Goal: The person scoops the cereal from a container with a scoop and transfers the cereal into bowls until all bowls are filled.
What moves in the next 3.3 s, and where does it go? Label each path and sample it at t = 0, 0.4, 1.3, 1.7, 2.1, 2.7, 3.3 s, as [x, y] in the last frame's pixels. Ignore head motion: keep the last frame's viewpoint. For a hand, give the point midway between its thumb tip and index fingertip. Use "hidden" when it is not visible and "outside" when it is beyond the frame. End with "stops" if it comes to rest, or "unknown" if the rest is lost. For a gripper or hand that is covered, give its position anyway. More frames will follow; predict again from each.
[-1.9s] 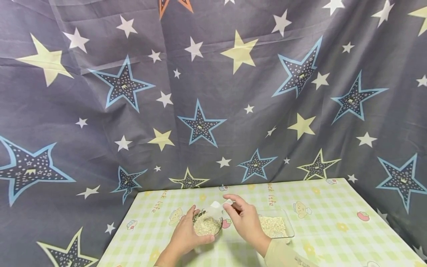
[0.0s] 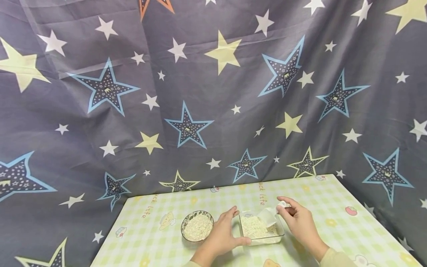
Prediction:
white plastic scoop: [270, 215] [266, 218] [270, 213] [270, 211] [256, 204] [207, 209] [201, 211]
left hand: [237, 220] [238, 222] [238, 221] [238, 221] [214, 213] [189, 222] [188, 222]
right hand: [270, 201] [271, 205] [280, 207] [279, 206] [268, 197] [217, 196] [205, 197]

